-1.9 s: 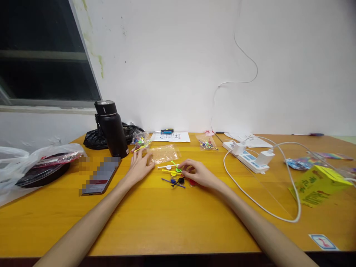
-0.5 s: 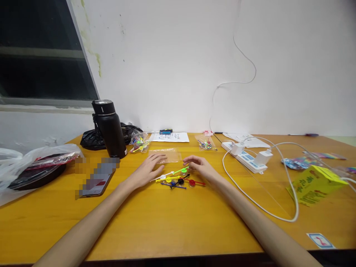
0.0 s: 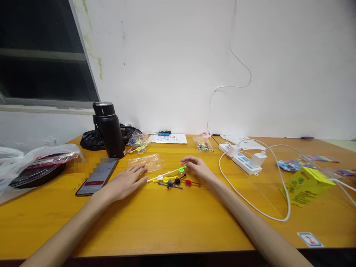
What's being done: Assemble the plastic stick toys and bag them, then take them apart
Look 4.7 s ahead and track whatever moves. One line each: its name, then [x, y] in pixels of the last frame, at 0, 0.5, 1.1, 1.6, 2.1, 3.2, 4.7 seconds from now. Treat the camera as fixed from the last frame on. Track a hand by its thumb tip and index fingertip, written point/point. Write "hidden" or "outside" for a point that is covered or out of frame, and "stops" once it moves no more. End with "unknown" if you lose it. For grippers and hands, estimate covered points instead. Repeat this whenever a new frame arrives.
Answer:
empty clear plastic bag: [146, 163] [142, 159] [136, 159] stops
green plastic stick: [177, 171] [179, 164] [178, 153] [174, 161] [174, 164] [177, 154] [174, 156]
green plastic disc: [181, 171] [183, 165] [179, 157] [173, 163] [172, 165] [157, 162] [156, 159]
left hand: [147, 177]/[148, 169] [145, 167]/[146, 162] [171, 169]/[176, 168] [174, 167]/[175, 164] [174, 168]/[174, 167] [162, 157]/[162, 160] [160, 159]/[163, 157]
right hand: [186, 164]/[181, 162] [188, 161]/[184, 159] [184, 160]/[183, 154] [177, 169]/[174, 160] [178, 167]/[171, 164] [183, 159]/[182, 157] [183, 154]/[183, 153]

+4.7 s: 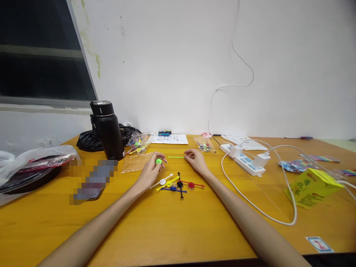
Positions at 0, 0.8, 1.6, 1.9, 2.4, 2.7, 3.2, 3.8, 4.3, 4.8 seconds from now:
green plastic disc: [159, 162] [173, 161] [204, 159] stops
white plastic stick: [161, 181] [161, 181] [170, 177] [163, 177] [170, 161] [168, 161] [173, 164] [171, 170] [174, 173] [176, 175]
white plastic disc: [162, 182] [162, 182] [163, 178] [163, 177] [172, 163] [169, 163] [170, 163] [168, 165] [168, 169] [168, 170]
left hand: [162, 161]/[165, 159] [170, 168]/[171, 159] [173, 176]/[174, 174] [172, 169]/[172, 165] [166, 158]/[164, 156] [165, 158]/[162, 156] [173, 166]/[176, 165] [170, 166]/[176, 167] unknown
right hand: [186, 156]/[185, 154] [173, 165]/[174, 163] [202, 158]/[208, 157] [200, 152]/[203, 151] [169, 165]/[167, 161] [171, 162]/[165, 160] [172, 161]/[166, 163] [171, 165]/[170, 168] [171, 168]/[169, 173] [170, 168]/[170, 174]

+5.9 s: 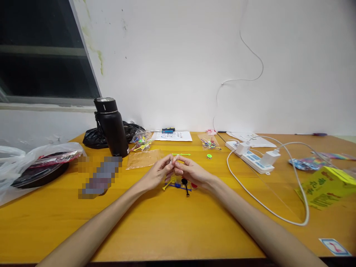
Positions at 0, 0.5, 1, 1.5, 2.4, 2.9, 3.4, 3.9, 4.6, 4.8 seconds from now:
white plastic stick: [174, 162] [179, 157] [179, 154] [178, 156] [182, 156] [187, 157] stops
white plastic disc: hidden hidden hidden hidden [170, 164] [181, 153] [201, 151] stops
yellow plastic stick: [167, 185] [167, 185] [167, 185] [167, 185] [167, 185] [167, 185] [167, 185] [176, 174] [170, 162] [172, 160]
yellow plastic disc: [174, 181] [174, 181] [174, 181] [174, 181] [174, 181] [174, 181] [174, 181] [172, 171] [170, 158] [171, 157]
left hand: [174, 163]/[173, 168] [173, 159]/[172, 163] [171, 157]/[171, 161] [166, 156]/[166, 158] [171, 156]/[171, 163] [171, 161]/[173, 164] [174, 165]/[176, 169] [176, 173]/[174, 175] [173, 158]/[171, 158] [172, 157]/[170, 157]
right hand: [177, 162]/[175, 165] [180, 155]/[177, 156] [184, 150]/[180, 153] [187, 158]/[186, 158] [171, 168]/[167, 162] [182, 157]/[180, 153] [202, 153]/[202, 151] [198, 151]/[196, 150] [171, 165]/[170, 155] [172, 163]/[171, 154]

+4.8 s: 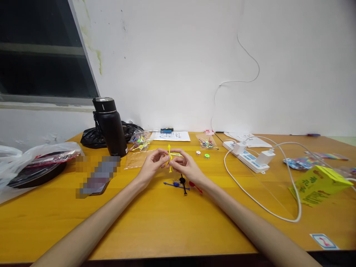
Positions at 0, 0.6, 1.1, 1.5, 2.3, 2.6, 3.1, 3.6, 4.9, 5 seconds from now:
yellow plastic stick: [170, 158] [173, 158] [172, 161] [173, 166] [175, 162] [177, 152] [173, 159] [178, 157] stops
yellow plastic disc: [170, 156] [171, 157] [171, 161] [171, 162] [168, 164] [167, 160] [161, 162] [160, 160] [184, 154] [190, 151]
left hand: [170, 156]/[168, 157] [172, 160]/[173, 156] [170, 159]/[172, 160] [174, 161]/[175, 167] [170, 158]/[171, 170] [168, 156]/[168, 161] [170, 160]/[167, 160] [167, 161]/[163, 159] [172, 169]/[175, 165] [172, 172]/[176, 170]
right hand: [171, 162]/[169, 153] [174, 163]/[170, 154] [174, 167]/[170, 157] [173, 160]/[173, 163] [176, 158]/[176, 162] [180, 154]/[176, 154] [177, 161]/[173, 159] [186, 157]/[184, 158] [182, 155]/[187, 153] [188, 152]/[191, 149]

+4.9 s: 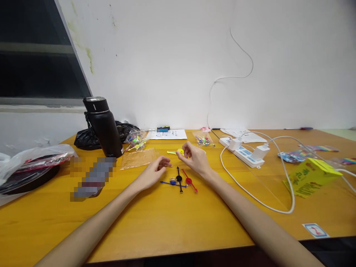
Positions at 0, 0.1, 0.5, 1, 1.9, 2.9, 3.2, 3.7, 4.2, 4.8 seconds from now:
yellow plastic disc: [180, 152] [186, 148] [195, 155] stops
blue plastic stick: [174, 184] [174, 184] [177, 184] [177, 183] [164, 154] [168, 159] [168, 158] [169, 161] stops
blue plastic disc: [173, 182] [173, 182] hidden hidden [162, 153] [167, 156] stops
left hand: [168, 167]/[171, 163] [169, 170]/[173, 168] [175, 179]/[175, 176] [175, 178]/[173, 179] [162, 150]/[160, 159] [170, 159]/[168, 156] [168, 158]/[168, 156] [170, 161]/[169, 158] [169, 159]/[171, 161] [171, 161]/[171, 161]
right hand: [178, 152]/[183, 151] [184, 150]/[187, 147] [196, 156]/[196, 151] [184, 153]/[183, 153] [172, 161]/[168, 161] [170, 159]/[168, 154] [170, 158]/[170, 157] stops

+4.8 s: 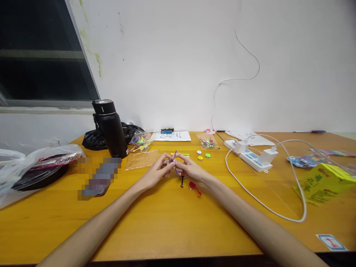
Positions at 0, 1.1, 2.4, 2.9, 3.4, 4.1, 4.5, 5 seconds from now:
blue plastic stick: [175, 163] [177, 165] [180, 158] [178, 159] hidden hidden [181, 159] [181, 159]
blue plastic disc: [171, 160] hidden [166, 167] [166, 165] [167, 163] [178, 162] [202, 141] [206, 149]
left hand: [175, 163]/[175, 164] [176, 166]/[178, 166] [172, 168]/[174, 170] [173, 162]/[173, 162] [167, 155]/[173, 164] [168, 155]/[174, 164] [170, 159]/[172, 165] [172, 162]/[171, 166]
right hand: [174, 161]/[173, 160] [176, 165]/[173, 163] [185, 157]/[182, 153] [186, 156]/[182, 153] [170, 168]/[166, 159] [176, 164]/[181, 163] [201, 144]/[201, 141] [206, 151]/[206, 149]

